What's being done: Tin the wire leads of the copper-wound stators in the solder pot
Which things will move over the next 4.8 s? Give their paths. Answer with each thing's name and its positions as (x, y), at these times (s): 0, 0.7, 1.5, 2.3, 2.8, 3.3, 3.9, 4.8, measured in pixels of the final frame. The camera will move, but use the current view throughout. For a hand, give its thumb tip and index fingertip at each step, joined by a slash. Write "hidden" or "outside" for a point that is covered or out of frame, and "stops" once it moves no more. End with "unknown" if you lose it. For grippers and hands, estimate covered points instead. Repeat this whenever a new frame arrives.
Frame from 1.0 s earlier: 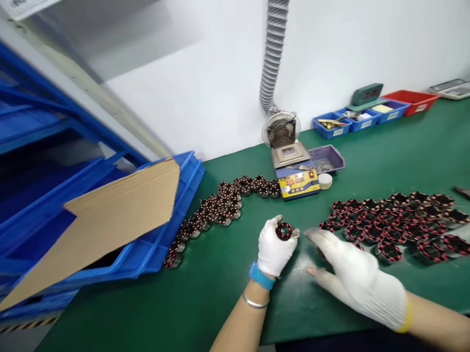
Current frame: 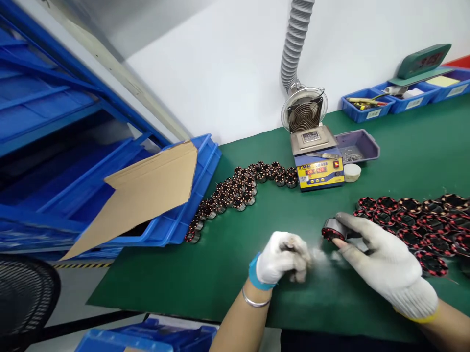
copper-wound stator: (334, 231) (330, 235) (335, 204) (311, 124) (301, 144) (289, 168) (284, 218) (312, 125)
left hand: (312, 255)/(310, 260) (322, 244)/(315, 253) (298, 226)/(300, 235) (314, 224)/(315, 226) (315, 225)/(317, 225) (304, 214)/(288, 197) (292, 224)/(287, 204) (311, 223)/(289, 196)
right hand: (337, 238)/(334, 217) (334, 237)/(331, 218) (336, 204)/(334, 187) (307, 129)/(311, 122) unknown

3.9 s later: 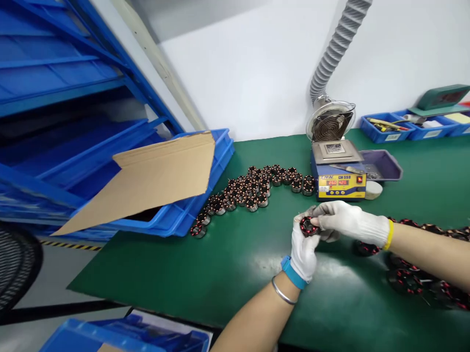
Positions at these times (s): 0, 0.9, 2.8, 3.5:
copper-wound stator: (308, 226) (341, 138) (466, 234) hidden
left hand: (318, 234)/(313, 212) (334, 236)/(311, 204) (327, 230)/(308, 207) (330, 239)/(314, 218)
right hand: (305, 227)/(312, 224) (338, 142)/(342, 138) outside/(444, 215) outside

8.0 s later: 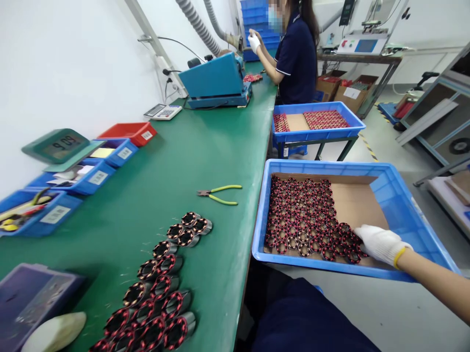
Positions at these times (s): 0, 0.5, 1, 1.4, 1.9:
bunch of copper-wound stators: (350, 240) (338, 211) hidden hidden hidden
bunch of copper-wound stators: hidden hidden (195, 295) (201, 285) (199, 287)
right hand: (362, 242)/(361, 243) (345, 210)/(347, 212) unknown

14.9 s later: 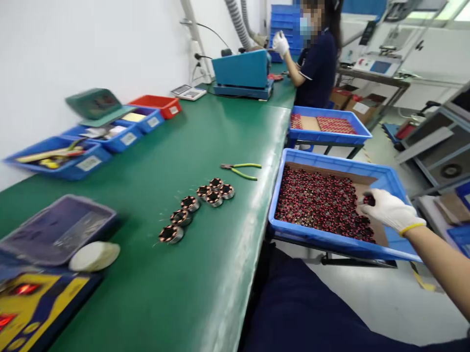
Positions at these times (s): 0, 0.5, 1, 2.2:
copper-wound stator: (368, 200) (361, 210) hidden hidden
right hand: (357, 205)/(359, 199) (362, 213)/(355, 206) (275, 196)/(271, 178) (201, 203)/(196, 198)

